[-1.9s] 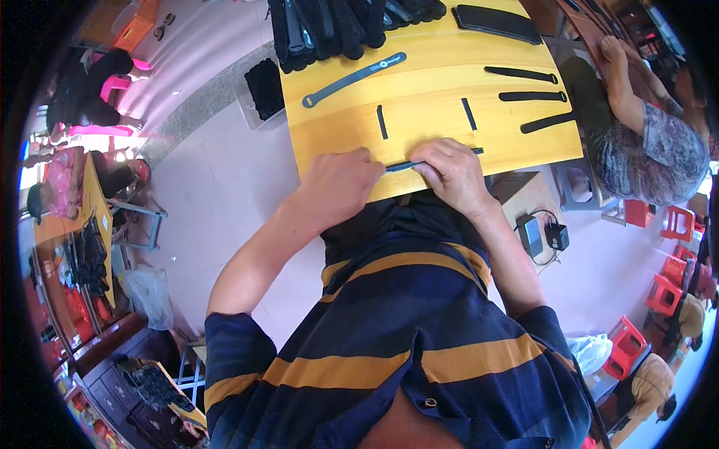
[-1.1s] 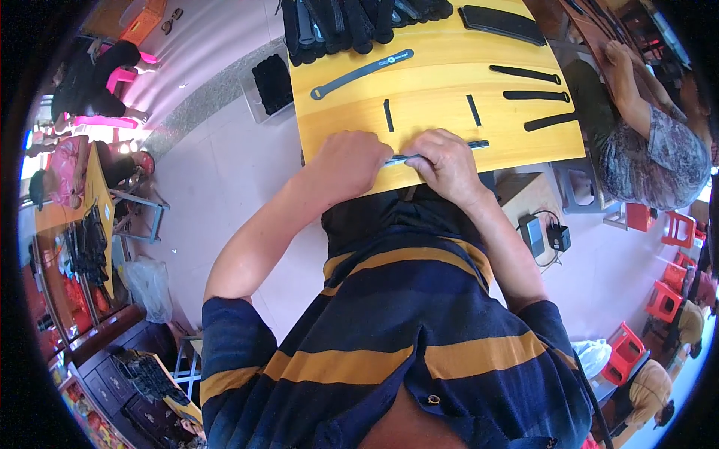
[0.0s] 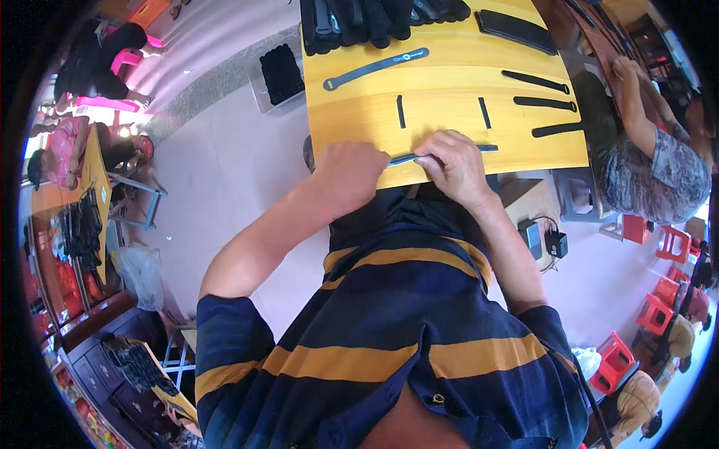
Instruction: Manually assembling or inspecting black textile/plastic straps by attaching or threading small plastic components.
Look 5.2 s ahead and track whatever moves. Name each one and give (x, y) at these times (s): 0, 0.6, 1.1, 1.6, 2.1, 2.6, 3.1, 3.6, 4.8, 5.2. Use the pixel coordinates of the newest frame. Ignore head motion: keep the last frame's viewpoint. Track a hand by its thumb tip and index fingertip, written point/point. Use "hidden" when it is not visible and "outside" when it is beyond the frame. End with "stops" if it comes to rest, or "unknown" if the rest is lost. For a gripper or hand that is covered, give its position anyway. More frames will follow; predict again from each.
yellow-handled screwdriver: hidden (370, 170) (389, 154) (390, 155) (388, 156) (386, 152) (393, 155) (399, 153) hidden hidden
black and gray logo strap: (413, 157) (432, 150) (432, 150) (431, 151) (430, 152) (425, 151) (483, 179) (489, 187) (491, 175) (414, 151)
black and gray logo strap: (410, 159) (426, 152) (425, 152) (425, 152) (421, 153) (416, 151) (485, 184) (490, 191) (491, 178) (481, 186)
left hand: (375, 167)/(369, 168) (349, 174)/(354, 172) (375, 161)/(379, 156) (376, 160)/(379, 157) (374, 161)/(375, 158) (372, 157)/(370, 157) (380, 160)/(377, 161) (386, 158)/(383, 159) (386, 149)/(387, 150) (382, 153)/(380, 152)
right hand: (421, 159)/(427, 154) (434, 154)/(438, 149) (433, 154)/(438, 150) (432, 154)/(438, 148) (427, 157)/(431, 149) (419, 156)/(422, 148) (404, 157)/(402, 148) (412, 150)/(412, 143) (414, 156)/(420, 150) (414, 154)/(413, 142)

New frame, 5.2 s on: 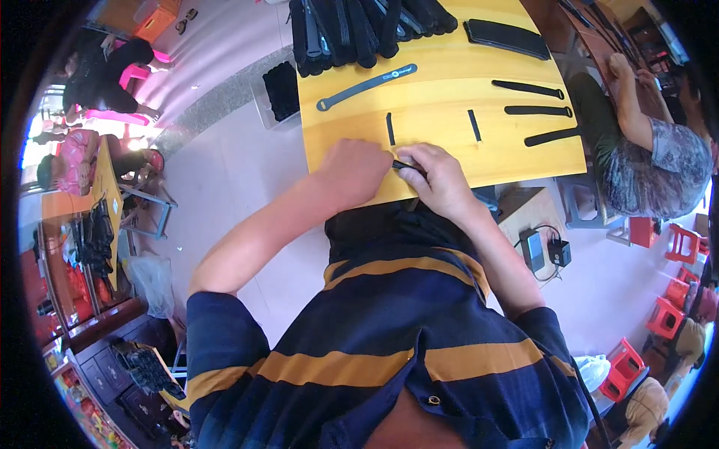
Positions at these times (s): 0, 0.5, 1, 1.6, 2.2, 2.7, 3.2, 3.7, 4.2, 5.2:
yellow-handled screwdriver: hidden hidden (414, 165) (435, 172) (370, 145) (406, 288) hidden hidden hidden (326, 141)
black and gray logo strap: (404, 166) (414, 167) (443, 215) (446, 216) (448, 228) (457, 206) (303, 228) (329, 228) (339, 238) (486, 169)
black and gray logo strap: (472, 198) (458, 209) (444, 220) (447, 220) (450, 231) (503, 134) (472, 30) (482, 59) (476, 58) (450, 56)
left hand: (374, 169)/(373, 168) (390, 180)/(388, 179) (403, 169)/(400, 170) (429, 176)/(421, 170) (418, 193)/(417, 186) (407, 280)/(391, 271) (282, 276)/(271, 276) (307, 261)/(298, 266) (321, 264)/(308, 266) (322, 154)/(328, 148)
right hand: (404, 169)/(403, 157) (420, 166)/(411, 176) (440, 153)/(420, 166) (441, 157)/(421, 167) (429, 153)/(410, 172) (533, 80)/(513, 82) (483, 21)/(478, 23) (411, 55)/(416, 53) (415, 51)/(419, 48) (524, 163)/(493, 145)

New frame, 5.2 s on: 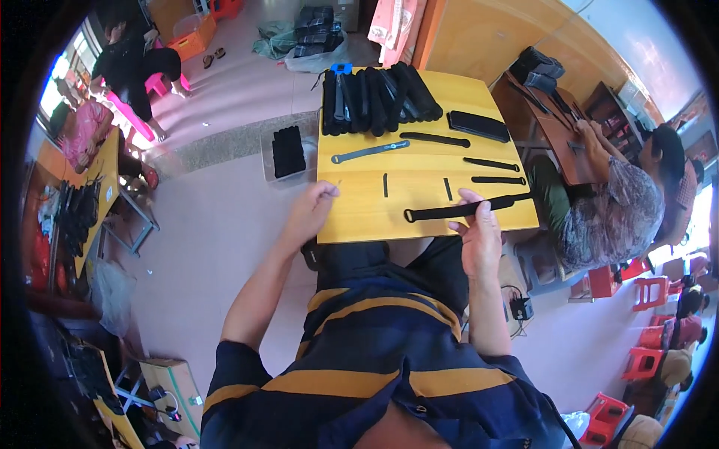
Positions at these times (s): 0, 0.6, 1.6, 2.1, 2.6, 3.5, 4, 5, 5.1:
yellow-handled screwdriver: (337, 185) (349, 135) (335, 144) stops
black and gray logo strap: (458, 210) (464, 212) (430, 211) (416, 196) (412, 174) (415, 180) stops
left hand: (331, 196)/(336, 193) (343, 139)/(344, 136) (378, 200)/(385, 201) (369, 192)/(371, 191) (372, 172)/(369, 180) (377, 176)/(370, 181) stops
right hand: (486, 202)/(463, 193) (498, 206)/(479, 196) (467, 206)/(448, 205) (452, 196)/(450, 192) (451, 175)/(449, 176) (455, 180)/(456, 181) stops

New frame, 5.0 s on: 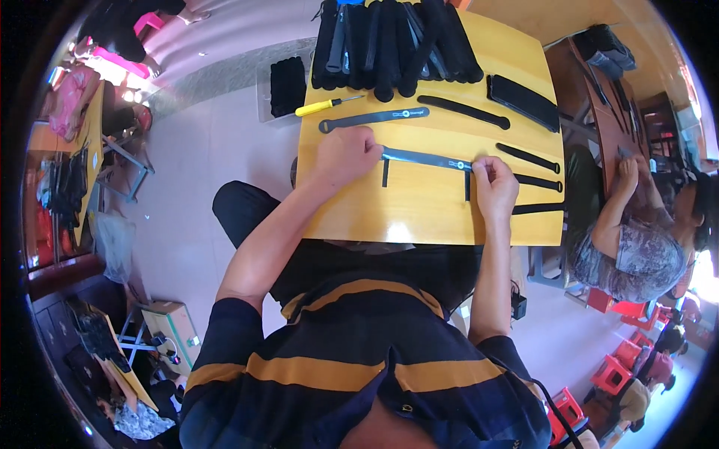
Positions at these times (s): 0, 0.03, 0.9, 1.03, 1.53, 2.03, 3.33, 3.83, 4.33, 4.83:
black and gray logo strap: (374, 117) (374, 117) (374, 117) (374, 117) (374, 117) (374, 117) (415, 197) (422, 194) (424, 186) (428, 180)
left hand: (377, 148)/(367, 153) (377, 148)/(367, 153) (399, 135)/(389, 134) (409, 134)/(399, 130) (403, 136)/(396, 130) (397, 134)/(390, 129) (392, 213)/(395, 199) (374, 185)/(375, 181) (370, 170)/(369, 179) (369, 167)/(375, 164)
right hand: (478, 163)/(481, 164) (477, 164)/(481, 164) (458, 154)/(463, 148) (417, 153)/(422, 148) (443, 153)/(447, 152) (467, 158)/(471, 157) (418, 180)/(402, 183) (426, 181)/(411, 182) (435, 174)/(422, 178) (442, 170)/(432, 174)

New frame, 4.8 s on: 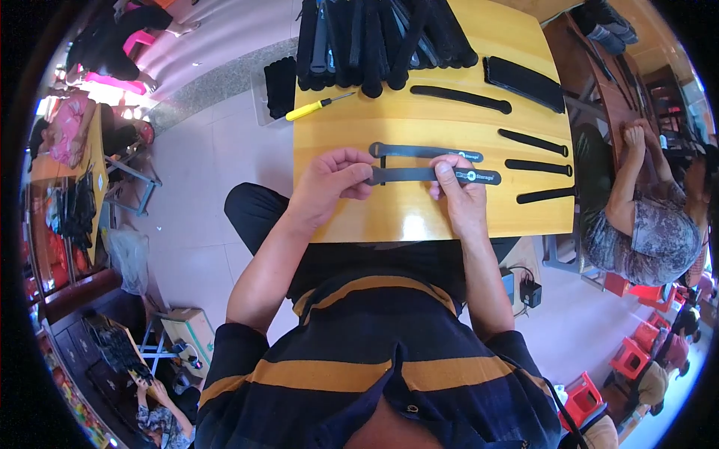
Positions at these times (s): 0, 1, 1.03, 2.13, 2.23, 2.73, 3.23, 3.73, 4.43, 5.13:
black and gray logo strap: (427, 174) (427, 168) (427, 168) (423, 162) (422, 162) (424, 161) (424, 162) (424, 160) stops
left hand: (365, 166)/(372, 162) (364, 163)/(368, 164) (365, 163)/(368, 164) (369, 155)/(361, 160) (369, 155)/(362, 161) (369, 154)/(363, 159) (369, 154)/(362, 160) (368, 153)/(361, 158) (371, 153)/(362, 158) (369, 152)/(361, 151)
right hand: (440, 162)/(431, 167) (452, 161)/(447, 163) (455, 161)/(451, 163) (482, 161)/(479, 160) (482, 162)/(479, 160) (480, 160)/(479, 161) (478, 160)/(479, 162) (478, 158)/(480, 161) (477, 154)/(480, 157) (475, 155)/(485, 152)

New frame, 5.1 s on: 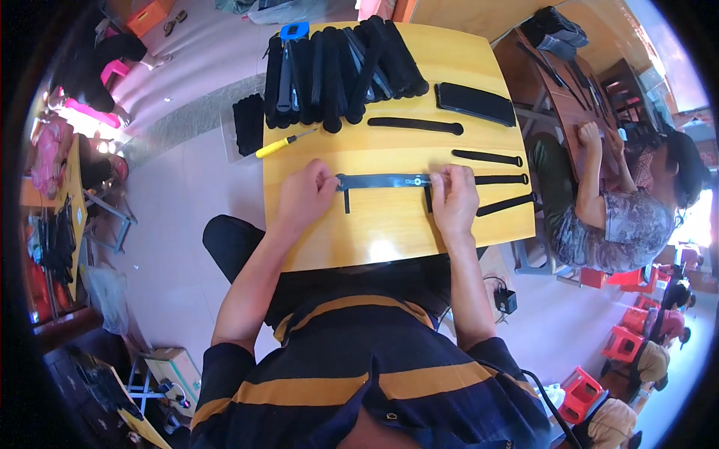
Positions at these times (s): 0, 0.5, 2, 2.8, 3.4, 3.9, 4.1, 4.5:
black and gray logo strap: (506, 204) (506, 204) (506, 204) (516, 200) (489, 226) (425, 261) (410, 247) (389, 223)
left hand: (332, 183)/(325, 182) (357, 229)/(359, 188) (351, 230)/(341, 185) (342, 229)/(336, 184) (338, 227)/(339, 191) (388, 268)/(392, 250) (365, 257)/(364, 255) (337, 226)/(338, 233)
right hand: (431, 176)/(440, 171) (365, 224)/(372, 186) (351, 223)/(365, 177) (456, 213)/(486, 190) (462, 257)/(462, 248) (459, 271)/(462, 260) (459, 242)/(457, 233) (445, 220)/(439, 219)

